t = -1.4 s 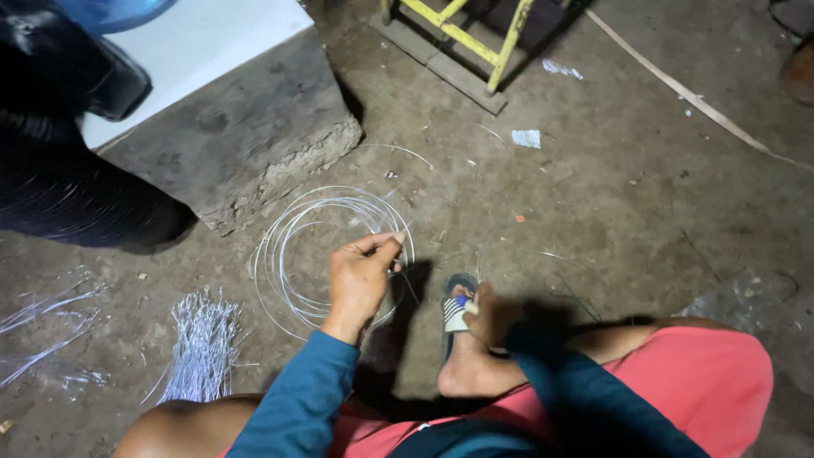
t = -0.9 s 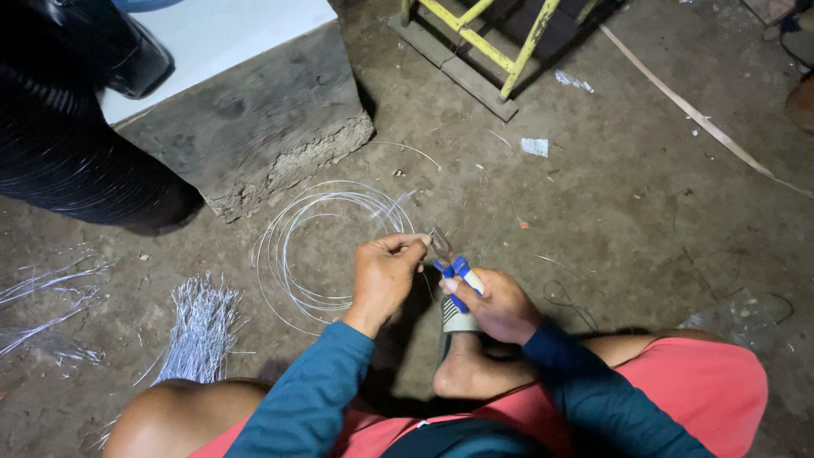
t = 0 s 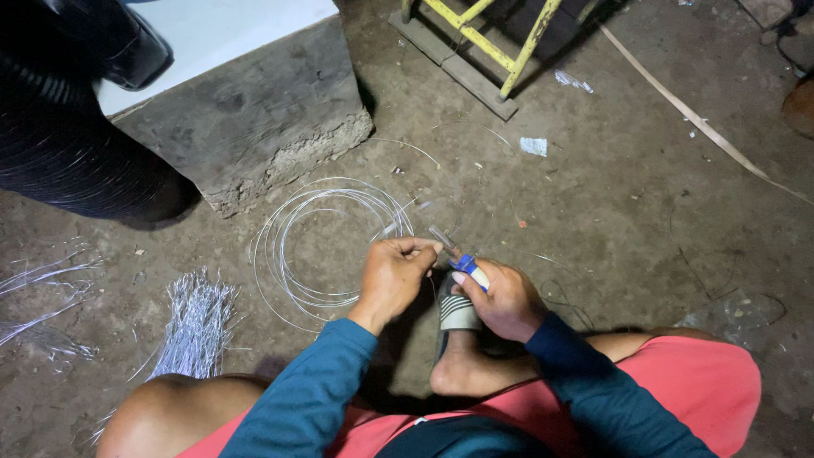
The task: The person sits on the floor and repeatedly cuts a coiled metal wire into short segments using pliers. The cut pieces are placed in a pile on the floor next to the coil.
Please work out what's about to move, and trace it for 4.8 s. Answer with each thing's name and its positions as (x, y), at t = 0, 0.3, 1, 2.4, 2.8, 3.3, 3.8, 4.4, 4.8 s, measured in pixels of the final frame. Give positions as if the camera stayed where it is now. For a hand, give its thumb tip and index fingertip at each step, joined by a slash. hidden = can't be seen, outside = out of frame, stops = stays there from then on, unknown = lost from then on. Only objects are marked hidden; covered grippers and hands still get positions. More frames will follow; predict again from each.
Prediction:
pliers with blue and white handles: (462, 261) (470, 265) (463, 324) hidden hidden (402, 390) stops
coil of thin silver wire strands: (333, 252) (335, 248) (351, 247) (319, 264) (312, 277) (320, 287) (288, 338) (312, 344) (294, 363)
left hand: (437, 249)/(441, 250) (443, 256)/(447, 256) (367, 197)/(373, 192) (392, 229)/(397, 229) (390, 218)/(399, 220) (341, 162)/(351, 165) unknown
right hand: (459, 278)/(458, 272) (474, 278)/(480, 279) (470, 354)/(482, 343) (413, 228)/(409, 214) (407, 220)/(388, 184) (371, 227)/(349, 204) (248, 34)/(230, 69) outside outside

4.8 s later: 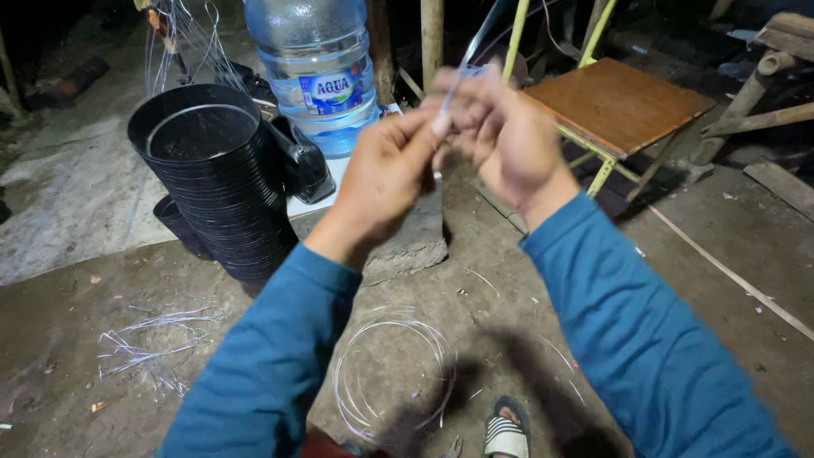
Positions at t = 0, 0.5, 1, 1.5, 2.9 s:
coil of thin silver wire strands: (397, 363) (414, 343) (405, 335) (423, 346) (415, 370)
left hand: (444, 122)/(470, 127) (442, 63)/(458, 64) (431, 140)/(458, 156) (450, 255)/(460, 257) (439, 292)/(444, 297)
right hand: (491, 73)/(442, 91) (422, 206)/(412, 206) (466, 174)/(452, 172) (492, 197)/(478, 193) (501, 250)/(493, 255)

